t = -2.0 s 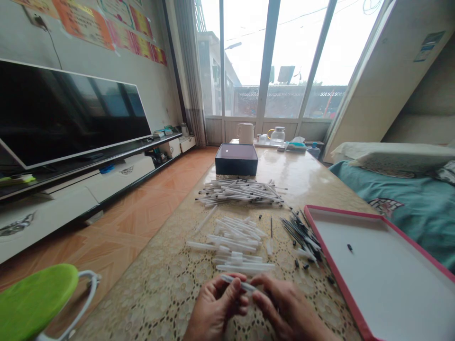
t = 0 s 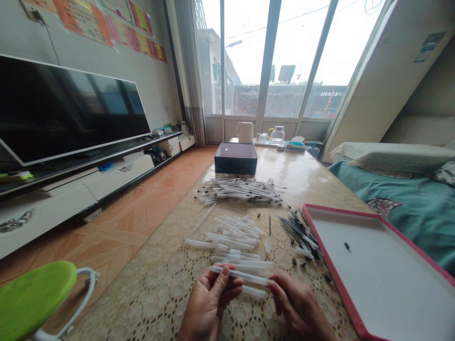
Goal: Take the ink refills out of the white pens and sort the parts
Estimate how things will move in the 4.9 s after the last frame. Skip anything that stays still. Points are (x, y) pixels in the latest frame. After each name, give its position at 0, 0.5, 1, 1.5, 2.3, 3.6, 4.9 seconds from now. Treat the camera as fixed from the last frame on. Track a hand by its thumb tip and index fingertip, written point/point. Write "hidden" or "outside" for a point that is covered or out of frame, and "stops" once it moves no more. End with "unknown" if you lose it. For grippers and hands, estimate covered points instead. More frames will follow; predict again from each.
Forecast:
left hand: (234, 268)/(231, 268) (233, 267)/(231, 267) (233, 268)/(230, 268) (232, 268)/(230, 268) (232, 268)/(229, 266) (235, 279)/(240, 278) (216, 257)/(220, 253)
right hand: (271, 285)/(268, 295) (273, 285)/(269, 293) (271, 285)/(268, 291) (274, 284)/(273, 301) (272, 286)/(274, 297) (325, 243)/(332, 257) (276, 206)/(275, 206)

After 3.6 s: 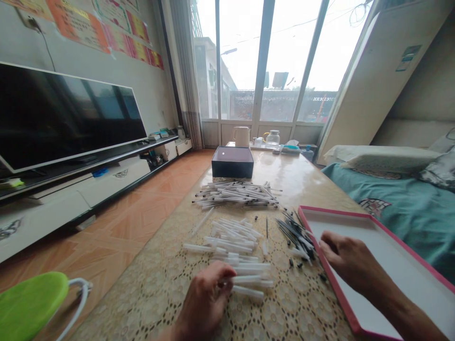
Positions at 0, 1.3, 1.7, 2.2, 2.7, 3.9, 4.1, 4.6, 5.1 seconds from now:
white pen: hidden (259, 201) (254, 288) (255, 322) hidden (234, 273) stops
left hand: (234, 281)/(239, 281) (214, 261)/(219, 257) (242, 300)/(244, 273) (252, 326)/(243, 323) (222, 287)/(219, 310) (227, 269)/(226, 267) (229, 270)/(228, 269) stops
right hand: (320, 243)/(327, 256) (273, 208)/(272, 209) (276, 298)/(275, 305) unknown

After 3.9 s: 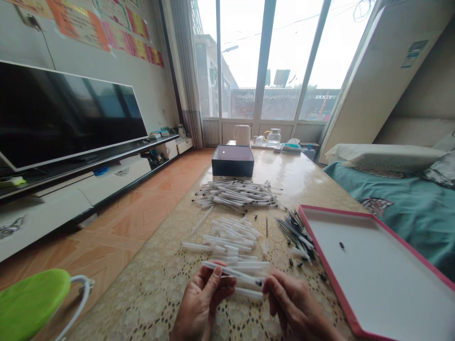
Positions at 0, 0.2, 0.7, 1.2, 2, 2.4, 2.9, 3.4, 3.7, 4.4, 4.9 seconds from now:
white pen: (233, 273) (234, 274) (235, 275) (235, 276) (236, 275) (236, 275) (236, 274) (235, 273) (236, 274) (242, 292) (238, 294)
empty white pen barrel: (239, 291) (239, 291) (239, 291) (239, 291) (239, 291) (239, 291) (239, 291) (239, 291) (239, 291) (239, 291) (242, 324)
black ink refill: hidden hidden hidden hidden hidden hidden hidden hidden hidden (298, 225) (284, 222)
left hand: (226, 269)/(225, 267) (228, 270)/(227, 268) (229, 270)/(228, 273) (229, 271)/(228, 272) (229, 270)/(228, 271) (229, 270)/(228, 272) (229, 269)/(228, 270) (228, 269)/(226, 271) (229, 269)/(227, 271) (241, 296)/(242, 292) (235, 301)/(243, 291)
right hand: (269, 279)/(266, 301) (264, 285)/(263, 308) (264, 289)/(263, 298) (267, 288)/(267, 307) (264, 291)/(262, 293) (266, 289)/(263, 298) (266, 289)/(263, 297) (266, 285)/(269, 291) (263, 283)/(266, 289) (317, 230)/(318, 235) (295, 216)/(293, 216)

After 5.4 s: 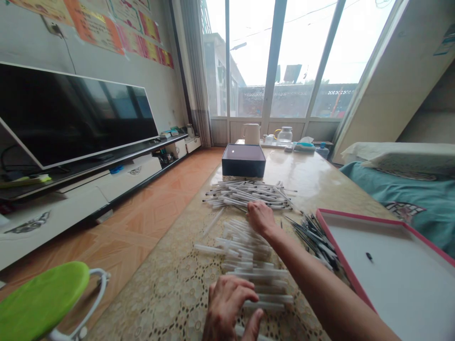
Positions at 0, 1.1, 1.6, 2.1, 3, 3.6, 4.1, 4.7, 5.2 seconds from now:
white pen: (247, 205) outside hidden hidden (252, 277) stops
left hand: (256, 309)/(257, 304) outside unknown

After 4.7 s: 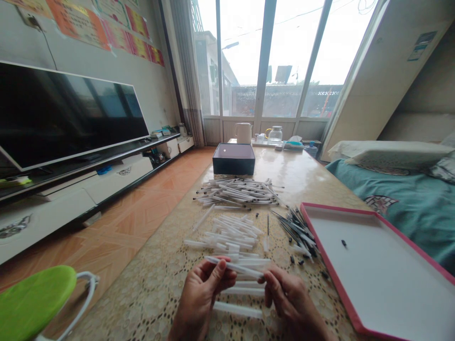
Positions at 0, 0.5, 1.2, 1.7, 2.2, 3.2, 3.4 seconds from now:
white pen: (235, 267) (235, 266) (235, 266) (234, 266) (212, 254) stops
left hand: (228, 262)/(228, 261) (228, 262)/(228, 261) (226, 261)/(227, 260) (227, 261)/(227, 260) (208, 253)/(204, 251) (203, 251)/(195, 242) (202, 253)/(195, 243)
right hand: (264, 276)/(261, 290) (264, 275)/(263, 290) (264, 273)/(262, 289) (262, 274)/(264, 285) (307, 260)/(313, 270) (256, 212)/(252, 210) (235, 209)/(236, 205)

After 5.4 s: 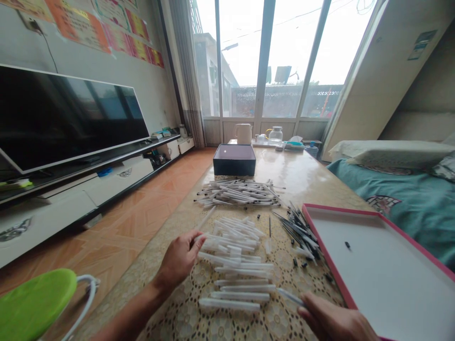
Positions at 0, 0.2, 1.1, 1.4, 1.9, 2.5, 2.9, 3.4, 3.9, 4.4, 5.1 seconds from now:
white pen: hidden (284, 288) (239, 270) (239, 273) (239, 271) (240, 271) (240, 270) (240, 271) (240, 271) (237, 268) (228, 264)
left hand: (209, 241)/(209, 247) (211, 229)/(212, 222) (230, 267)/(231, 264) (232, 269)/(233, 268) (231, 269)/(231, 267) (232, 268)/(232, 266) (233, 269)/(232, 266) (234, 270)/(233, 266) (235, 269)/(233, 266) (230, 267)/(227, 265) (224, 262)/(223, 261)

